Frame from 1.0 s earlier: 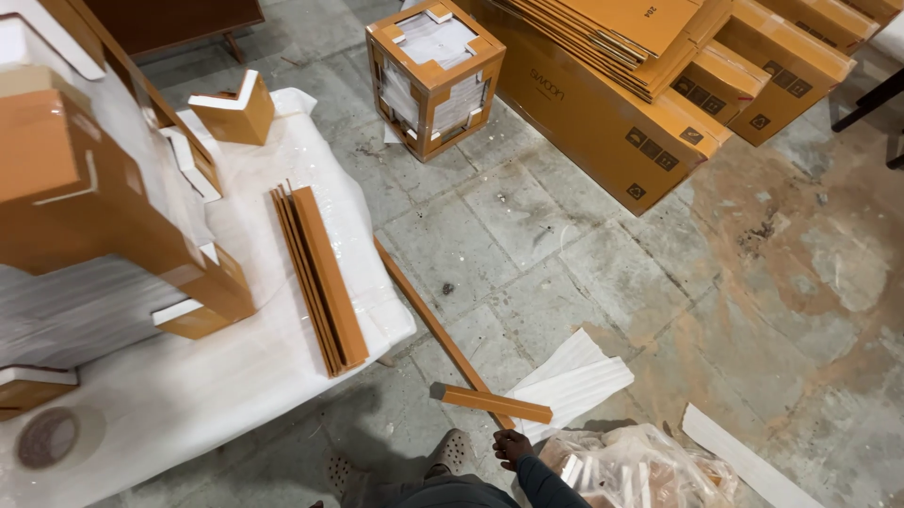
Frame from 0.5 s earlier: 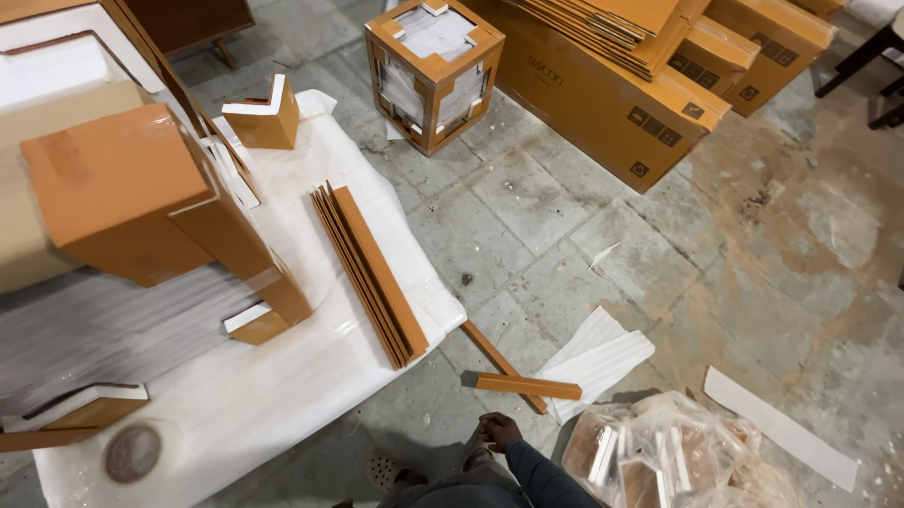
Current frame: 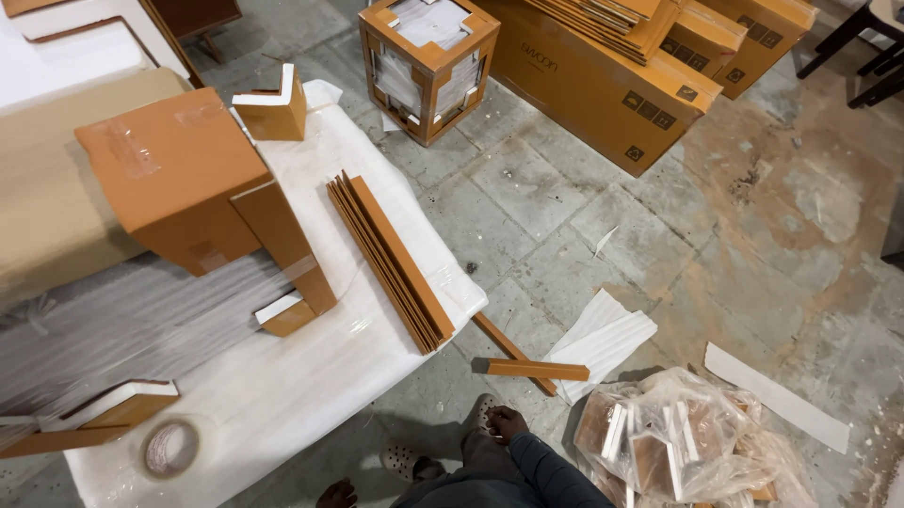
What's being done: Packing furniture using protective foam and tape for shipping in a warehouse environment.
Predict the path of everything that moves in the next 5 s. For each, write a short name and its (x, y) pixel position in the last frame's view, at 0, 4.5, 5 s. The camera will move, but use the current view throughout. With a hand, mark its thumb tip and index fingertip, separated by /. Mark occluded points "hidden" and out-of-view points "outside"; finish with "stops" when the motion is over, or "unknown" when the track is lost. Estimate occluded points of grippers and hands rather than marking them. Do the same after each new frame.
right hand: (488, 413)/(485, 412) (428, 326)/(423, 298) unknown

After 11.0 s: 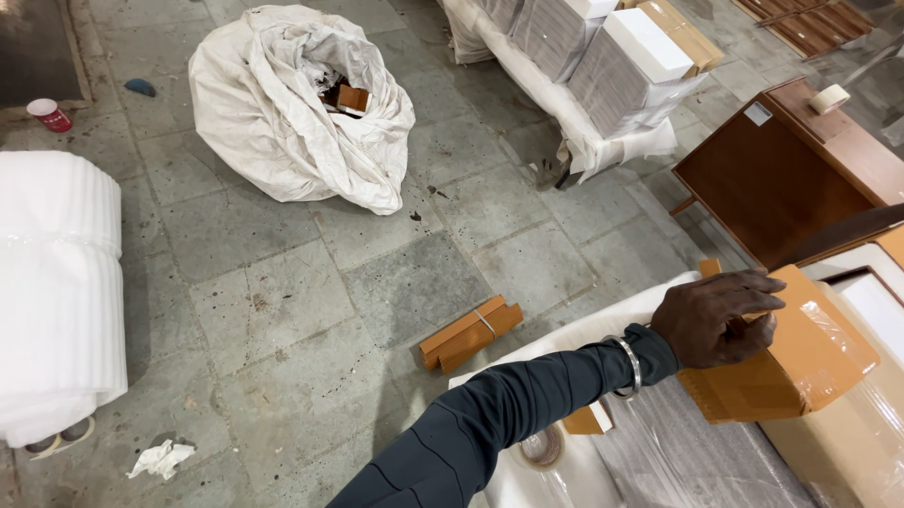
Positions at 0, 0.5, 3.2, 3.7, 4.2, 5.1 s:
left hand: (773, 322)/(769, 308) (782, 319)/(775, 308) (742, 270)/(747, 257) (727, 248)/(731, 236) (708, 235)/(721, 219) (718, 232)/(729, 219)

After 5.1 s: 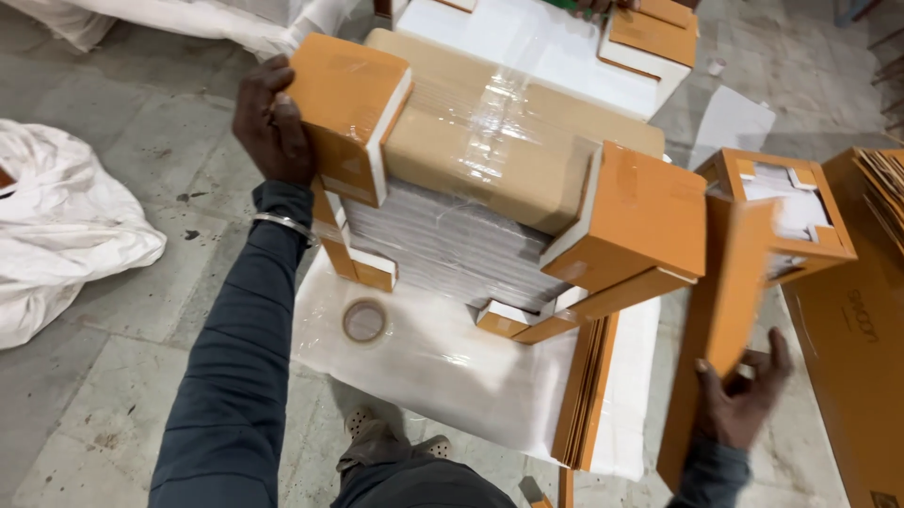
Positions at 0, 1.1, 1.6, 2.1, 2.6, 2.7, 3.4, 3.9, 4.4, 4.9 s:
orange cardboard edge protector: (720, 339) (488, 154) (522, 164) (794, 146) (720, 99) (732, 100) (729, 112) (714, 109) (743, 101) (749, 105)
left hand: (279, 94)/(288, 72) (327, 154)/(268, 77) (329, 161)/(267, 82) (578, 164)/(572, 73) (729, 293)/(744, 194) (737, 293)/(752, 198) (748, 290)/(758, 199) (748, 245)/(747, 170) (750, 248)/(756, 171) (738, 251)/(754, 183)
right hand: (703, 360)/(767, 337) (473, 179)/(460, 121) (569, 230)/(556, 155) (826, 105)/(785, 109) (728, 85)/(727, 74) (737, 91)/(726, 78) (729, 105)/(714, 99) (715, 93)/(692, 99) (696, 250)/(691, 226) (633, 264)/(685, 229)

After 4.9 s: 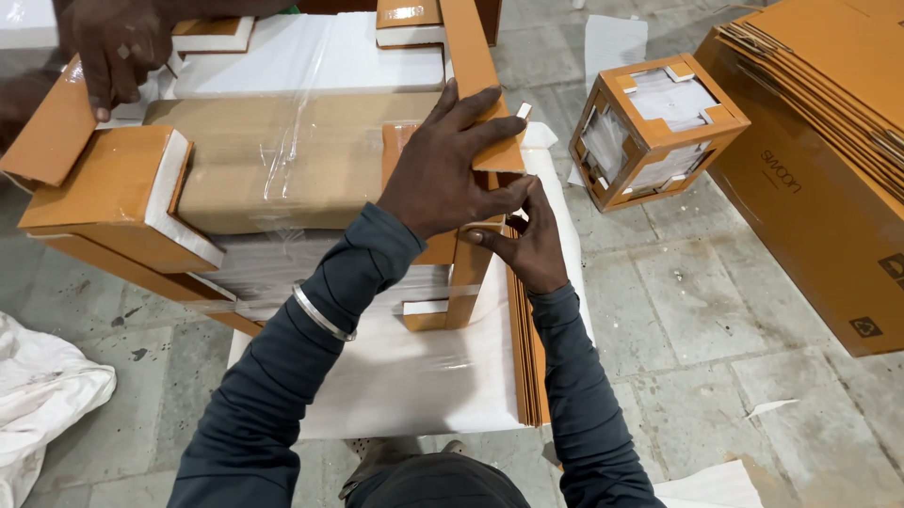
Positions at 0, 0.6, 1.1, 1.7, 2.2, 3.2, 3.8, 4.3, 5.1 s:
orange cardboard edge protector: (476, 59) (481, 67) (487, 75) (469, 88) (470, 93) (474, 111) (458, 96) (394, 73) (264, 65)
orange cardboard edge protector: hidden hidden hidden hidden hidden (552, 317) (609, 212) outside (306, 208)
orange cardboard edge protector: hidden hidden hidden hidden hidden hidden (622, 209) (392, 67) (361, 84)
left hand: (529, 191)/(516, 124) (552, 197)/(537, 128) (549, 203)/(532, 134) (535, 208)/(517, 148) (502, 263)/(509, 150) (524, 254)/(501, 154) (523, 242)/(505, 156) (451, 265)/(441, 223) outside/(8, 202)
right hand: (469, 237)/(500, 185) (474, 237)/(508, 188) (476, 241)/(511, 194) (483, 244)/(520, 203) (534, 225)/(557, 166) (556, 332)/(562, 332) (610, 278)/(625, 300) (471, 3)/outside (377, 232)/(351, 176)

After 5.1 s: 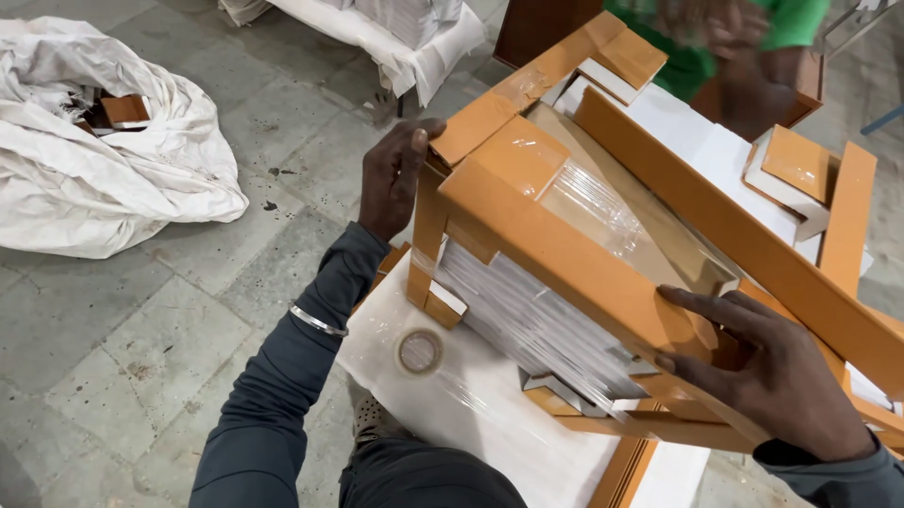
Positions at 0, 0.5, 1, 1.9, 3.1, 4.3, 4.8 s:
orange cardboard edge protector: (845, 254) (845, 254) (845, 254) (845, 254) (897, 332) (787, 241) hidden
orange cardboard edge protector: (607, 289) (603, 284) (582, 278) (590, 281) (586, 284) (599, 296) (588, 281)
left hand: (419, 133)/(437, 125) (418, 131)/(437, 123) (413, 137)/(436, 123) (433, 151)/(424, 149) (444, 214)/(395, 123) (464, 224)/(431, 129) (483, 221)/(443, 144)
right hand: (664, 368)/(672, 301) (660, 355)/(667, 303) (635, 347)/(640, 288) (719, 455)/(817, 474) (765, 447)/(879, 462) unknown

